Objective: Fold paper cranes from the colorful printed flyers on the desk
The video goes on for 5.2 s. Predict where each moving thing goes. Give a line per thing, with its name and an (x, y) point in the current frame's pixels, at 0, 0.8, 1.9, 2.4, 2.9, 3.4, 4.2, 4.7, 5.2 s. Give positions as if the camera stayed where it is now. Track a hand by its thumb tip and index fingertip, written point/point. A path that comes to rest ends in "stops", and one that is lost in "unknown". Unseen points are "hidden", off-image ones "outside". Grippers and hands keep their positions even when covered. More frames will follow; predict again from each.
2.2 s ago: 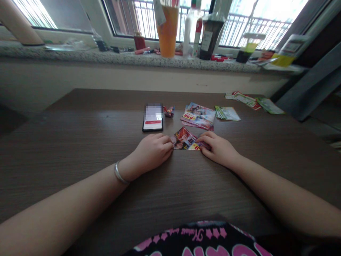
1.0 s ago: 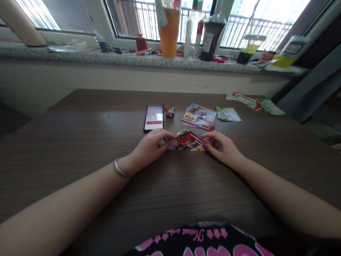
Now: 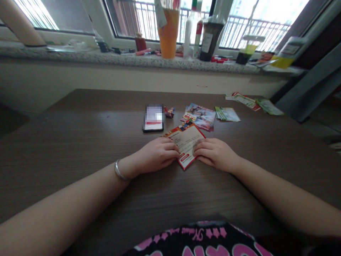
left hand: (177, 158)/(180, 159) (182, 168)/(187, 158) (177, 153)/(172, 156) (175, 151)/(171, 153) (174, 150)/(171, 151) (174, 149)/(172, 150) (178, 153)/(174, 154) (178, 154)/(180, 150) (177, 154)/(181, 150)
right hand: (197, 158)/(194, 158) (197, 158)/(193, 157) (195, 157)/(192, 155) (195, 157)/(189, 156) (195, 155)/(188, 152) (195, 156)/(188, 152) (194, 155)/(188, 151) (195, 152)/(189, 148) (195, 152)/(190, 148)

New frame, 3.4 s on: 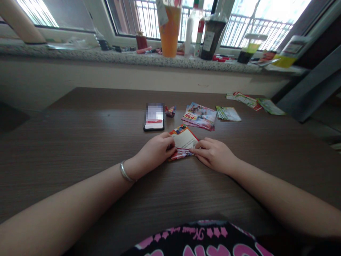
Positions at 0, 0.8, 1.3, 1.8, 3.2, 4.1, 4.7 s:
left hand: (175, 148)/(173, 150) (179, 152)/(175, 154) (179, 153)/(181, 150) (178, 153)/(182, 149) (181, 165)/(188, 153) (182, 163)/(187, 155) (181, 164)/(185, 156)
right hand: (196, 155)/(189, 151) (195, 155)/(189, 151) (196, 152)/(190, 147) (196, 152)/(191, 147) (196, 156)/(188, 154) (196, 156)/(191, 154) (198, 154)/(198, 154)

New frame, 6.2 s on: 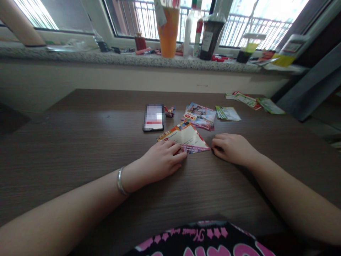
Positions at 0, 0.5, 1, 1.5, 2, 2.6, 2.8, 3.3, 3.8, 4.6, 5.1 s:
partly folded colorful flyer: (184, 140) (186, 138) (188, 138) (187, 138) (188, 138) (187, 139) (187, 139) (187, 138) (191, 150) (185, 151) (187, 148)
left hand: (181, 165)/(187, 156) (185, 163)/(189, 155) (188, 159)/(189, 155) (181, 159)/(189, 155) (176, 157)/(184, 157) (168, 156)/(174, 161) (169, 156)/(172, 162) (181, 160)/(185, 151) (184, 160)/(186, 148) (183, 164)/(187, 147) (179, 153)/(185, 144)
right hand: (213, 148)/(214, 150) (201, 157)/(194, 155) (202, 156)/(195, 153) (203, 156)/(196, 153) (205, 156)/(196, 154) (205, 156)/(196, 154) (206, 157)/(197, 154) (206, 148)/(199, 144) (205, 151)/(198, 144) (203, 157)/(197, 153) (204, 163)/(195, 154)

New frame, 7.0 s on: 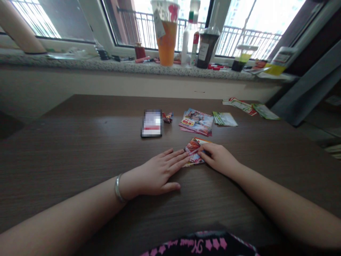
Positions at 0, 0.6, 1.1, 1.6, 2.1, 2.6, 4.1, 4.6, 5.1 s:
left hand: (182, 190)/(193, 160) (181, 190)/(193, 161) (181, 190)/(194, 162) (178, 185)/(194, 164) (179, 182)/(194, 163) (180, 172)/(191, 162) (181, 168)/(188, 165) (179, 167)/(183, 167) (177, 166)/(181, 170)
right hand: (199, 153)/(198, 154) (201, 151)/(202, 152) (203, 151)/(203, 151) (205, 149)/(204, 149) (194, 157)/(196, 158) (194, 155)/(196, 156) (192, 157)/(194, 157) (192, 157)/(195, 157) (193, 158)/(196, 158)

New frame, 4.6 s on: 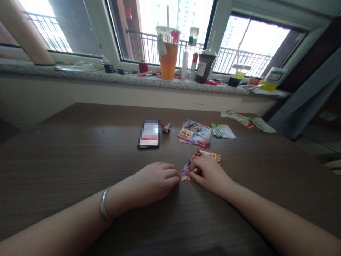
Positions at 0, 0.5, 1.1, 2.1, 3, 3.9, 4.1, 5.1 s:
partly folded colorful flyer: (196, 164) (196, 164) (188, 164) (180, 158) (181, 157) (181, 159) stops
left hand: (174, 185)/(180, 185) (172, 185)/(177, 189) (174, 189)/(181, 186) (176, 185)/(178, 185) (179, 185)/(181, 174) stops
right hand: (189, 173)/(193, 174) (190, 174)/(194, 174) (188, 174)/(189, 171) (188, 178)/(183, 176) (187, 189)/(179, 185) (193, 172)/(190, 167) (195, 169)/(191, 164) (191, 177)/(188, 171)

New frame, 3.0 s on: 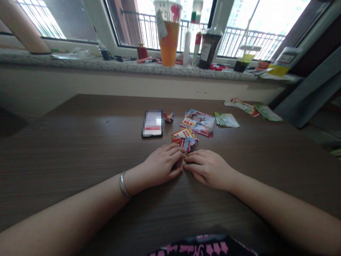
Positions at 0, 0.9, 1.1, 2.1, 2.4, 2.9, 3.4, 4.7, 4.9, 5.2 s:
partly folded colorful flyer: (185, 144) (185, 145) (185, 146) (185, 146) (185, 146) (186, 147) (184, 147) (188, 156) (189, 156) (190, 154)
left hand: (183, 168)/(185, 159) (183, 170)/(186, 159) (183, 170)/(186, 159) (183, 170)/(186, 160) (184, 169)/(185, 160) (182, 174)/(185, 161) (180, 177)/(189, 168) (184, 168)/(183, 170) (180, 166)/(180, 168) (175, 162)/(175, 163)
right hand: (191, 172)/(184, 168) (196, 157)/(194, 153) (198, 155)/(195, 150) (195, 162)/(192, 157) (193, 173)/(187, 168) (195, 168)/(188, 165) (202, 151)/(198, 145) (191, 170)/(190, 171) (195, 167)/(192, 168) (203, 158)/(200, 159)

